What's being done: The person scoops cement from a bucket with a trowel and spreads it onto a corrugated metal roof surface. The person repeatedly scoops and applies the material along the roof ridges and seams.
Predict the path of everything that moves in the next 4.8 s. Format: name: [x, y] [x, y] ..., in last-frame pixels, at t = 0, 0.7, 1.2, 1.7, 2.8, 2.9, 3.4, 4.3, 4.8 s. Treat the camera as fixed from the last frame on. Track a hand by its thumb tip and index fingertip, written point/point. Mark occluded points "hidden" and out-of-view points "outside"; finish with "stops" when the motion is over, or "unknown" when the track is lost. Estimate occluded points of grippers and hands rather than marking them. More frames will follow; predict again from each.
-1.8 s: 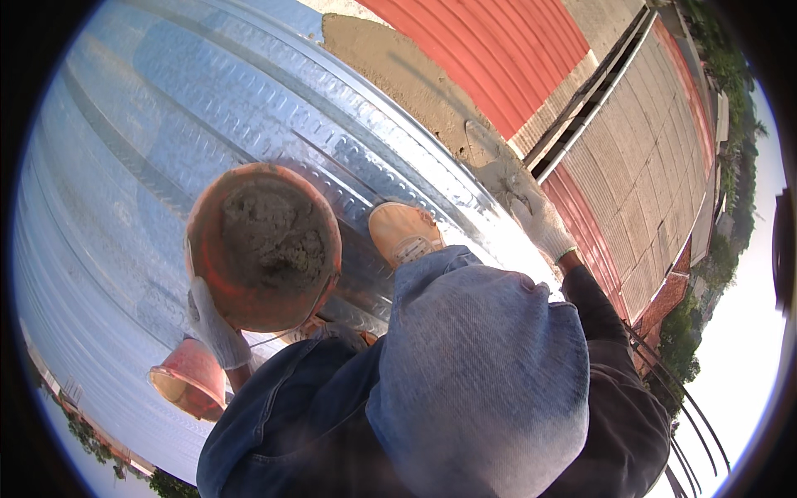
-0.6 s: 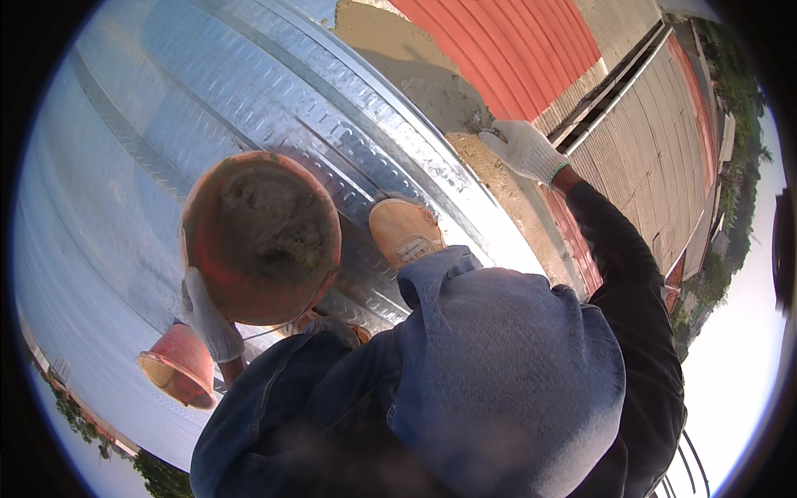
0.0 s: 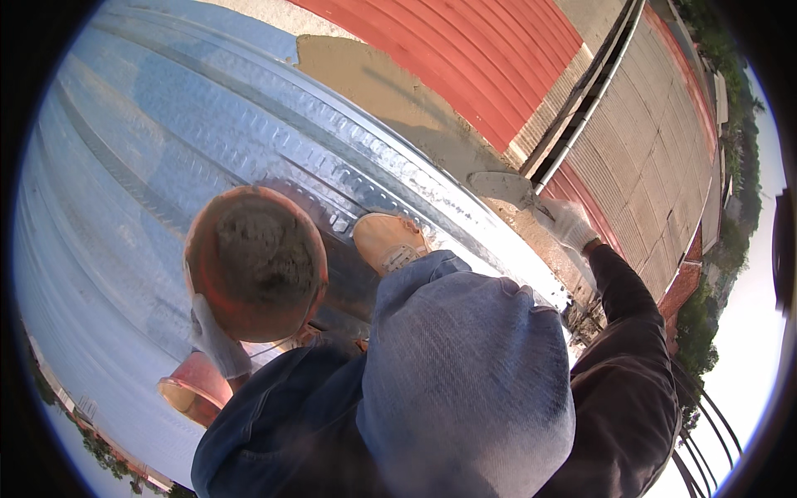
orange bucket of cement: [255, 263] [257, 266] [257, 266] [262, 266] [267, 258] [258, 270] [248, 254] [246, 257] [249, 247]
metal trowel: [504, 189] [392, 85] [517, 202] [448, 119] [394, 93] [313, 182] [279, 253] [271, 234] [277, 269]
left hand: [197, 300]/[206, 289] [196, 301]/[204, 291] [197, 301]/[204, 292] [204, 299]/[218, 296] [219, 282]/[229, 303] [226, 271]/[233, 291] [209, 241]/[221, 253] [207, 250]/[220, 262] [204, 241]/[218, 257]
right hand: [533, 213]/[540, 210] [434, 92]/[451, 94] [541, 227]/[546, 225] [483, 164]/[488, 161] [453, 165]/[458, 149] [397, 194]/[399, 174] [324, 271]/[335, 247] [321, 242]/[332, 220] [323, 285]/[345, 266]

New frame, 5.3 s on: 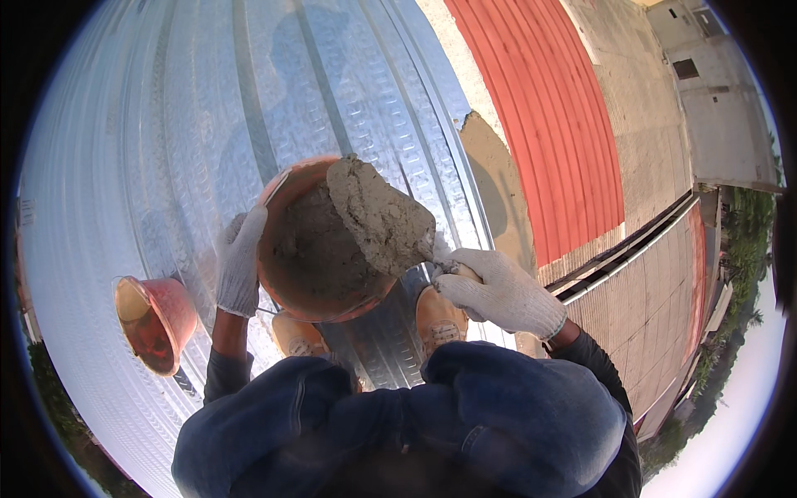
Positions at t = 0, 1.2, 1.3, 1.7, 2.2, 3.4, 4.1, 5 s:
orange bucket of cement: [326, 240] [320, 250] [321, 248] [320, 248] [314, 271] [315, 266] [319, 249] [314, 254]
metal trowel: [389, 224] [470, 111] [476, 119] [486, 138] [467, 71] [453, 70] [483, 132] [478, 137]
left hand: [256, 211]/[266, 220] [244, 232]/[251, 246] [245, 229]/[251, 244] [244, 227]/[250, 244] [228, 261]/[227, 255] [231, 250]/[235, 251] [240, 228]/[248, 242] [229, 229]/[240, 238]
right hand: [442, 280]/[452, 282] [489, 125]/[505, 144] [494, 136]/[509, 151] [508, 168]/[522, 176] [492, 81]/[506, 90] [476, 84]/[492, 105] [509, 151]/[522, 163] [496, 162]/[506, 175]

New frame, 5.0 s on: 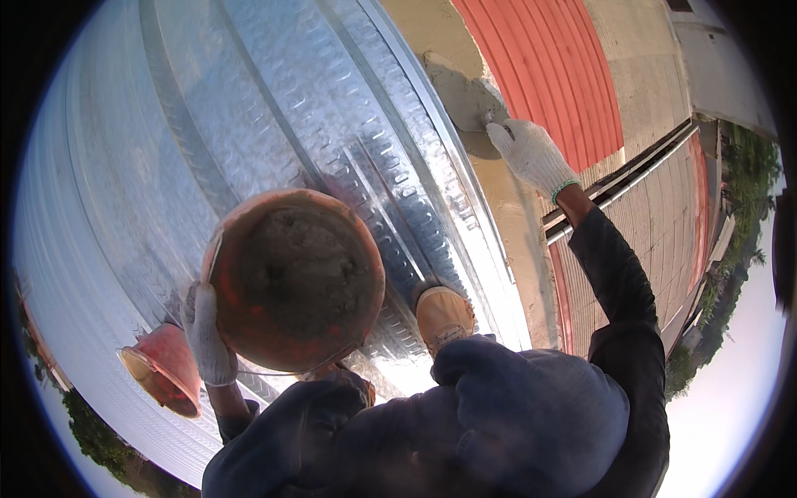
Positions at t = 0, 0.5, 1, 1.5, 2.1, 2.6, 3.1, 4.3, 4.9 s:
orange bucket of cement: [294, 280] [293, 278] [294, 276] [328, 302] [334, 303] [306, 280] [306, 280] [294, 291] [298, 302]
metal trowel: [464, 97] [464, 55] [500, 129] [405, 235] [353, 314] [460, 164] [476, 44] [464, 53] hidden
left hand: [198, 286]/[212, 288] [202, 284]/[216, 288] [206, 277]/[221, 276] [280, 284]/[284, 301] [285, 283]/[288, 302] [217, 276]/[234, 286] [222, 285]/[234, 292] [213, 318]/[197, 298] [202, 315]/[213, 304]
right hand: [491, 129]/[503, 139] [495, 92]/[513, 104] [525, 162]/[534, 179] [483, 264]/[493, 248] [413, 335]/[433, 318] [491, 260]/[499, 239] [513, 91]/[519, 88] [511, 66]/[522, 62] outside/[479, 7]

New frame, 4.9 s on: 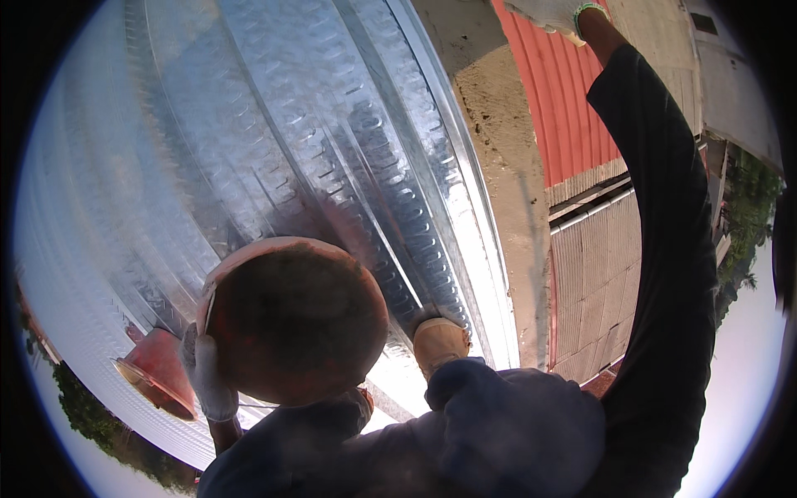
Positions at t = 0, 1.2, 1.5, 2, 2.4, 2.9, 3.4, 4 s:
orange bucket of cement: [293, 320] [288, 299] [288, 298] [289, 302] [287, 299] [285, 292] [287, 307] [285, 302]
metal trowel: hidden [523, 200] [506, 132] [497, 122] [509, 184] [522, 147] [477, 27] [519, 188]
left hand: [196, 337]/[206, 321] [194, 306]/[210, 299] [194, 305]/[210, 298] [195, 309]/[212, 306] [192, 306]/[208, 302] [192, 304]/[204, 291] [192, 322]/[203, 311] [190, 313]/[207, 313]
right hand: outside/[519, 10] [545, 241]/[553, 242] [523, 188]/[529, 190] [509, 173]/[516, 174] [521, 240]/[528, 239] [557, 182]/[567, 184] [516, 40]/[528, 49] [551, 227]/[560, 233]

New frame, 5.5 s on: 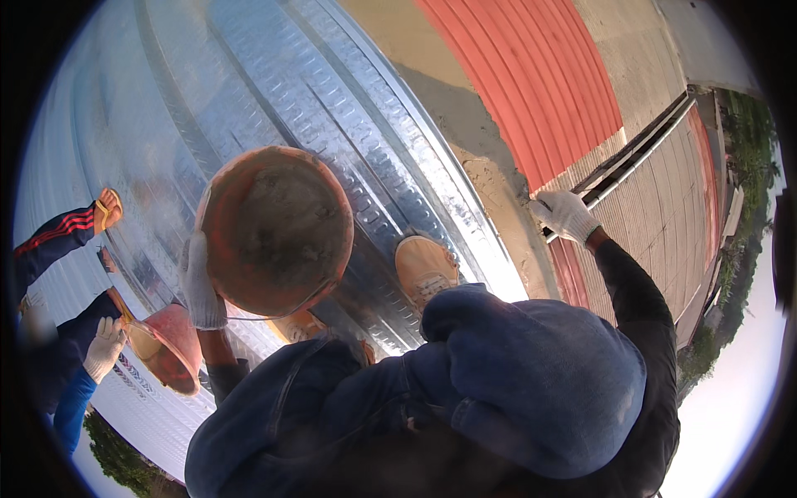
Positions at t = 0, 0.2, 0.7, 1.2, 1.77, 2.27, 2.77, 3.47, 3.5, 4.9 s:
orange bucket of cement: [274, 232] [274, 229] [266, 225] [253, 230] [268, 237] [248, 207] [207, 90] [168, 31] [169, 29] [169, 23]
metal trowel: [501, 182] [526, 229] [511, 141] [534, 189] [525, 264] [530, 164] [364, 47] [437, 21] [424, 12] [162, 37]
left hand: [194, 240]/[206, 232] [195, 235]/[208, 228] [191, 230]/[201, 223] [183, 237]/[190, 228] [212, 242]/[210, 243] [179, 218]/[167, 222] [146, 109]/[137, 112] [145, 33]/[144, 35] [147, 27]/[147, 30] [151, 1]/[159, 9]
right hand: [533, 206]/[546, 211] [547, 255]/[557, 259] [535, 160]/[542, 184] [546, 224]/[547, 235] [539, 291]/[545, 290] [544, 218]/[548, 213] [453, 88]/[456, 67] [430, 82]/[430, 99] [415, 75]/[419, 92] [182, 26]/[196, 36]

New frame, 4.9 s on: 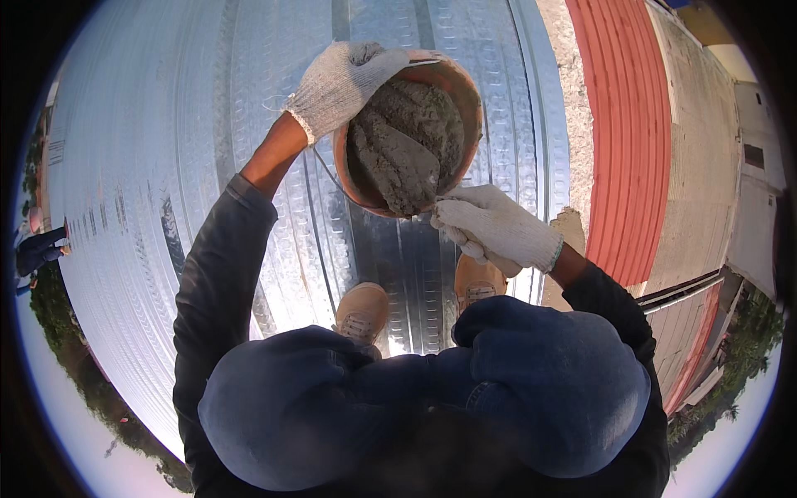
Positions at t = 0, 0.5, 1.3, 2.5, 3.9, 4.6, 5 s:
metal trowel: [401, 168] [581, 151] [564, 126] [572, 189] [565, 141] [563, 172] [591, 119]
left hand: [402, 65]/[394, 69] [379, 59]/[375, 76] [385, 56]/[372, 75] [368, 62]/[366, 78] [366, 68]/[367, 78] [377, 66]/[376, 74] [367, 66]/[371, 71]
right hand: [443, 209]/[447, 232] [573, 206]/[574, 227] [580, 153]/[591, 170] [586, 227]/[592, 237] [582, 166]/[588, 176] [578, 212]/[583, 226] [582, 167]/[586, 170]

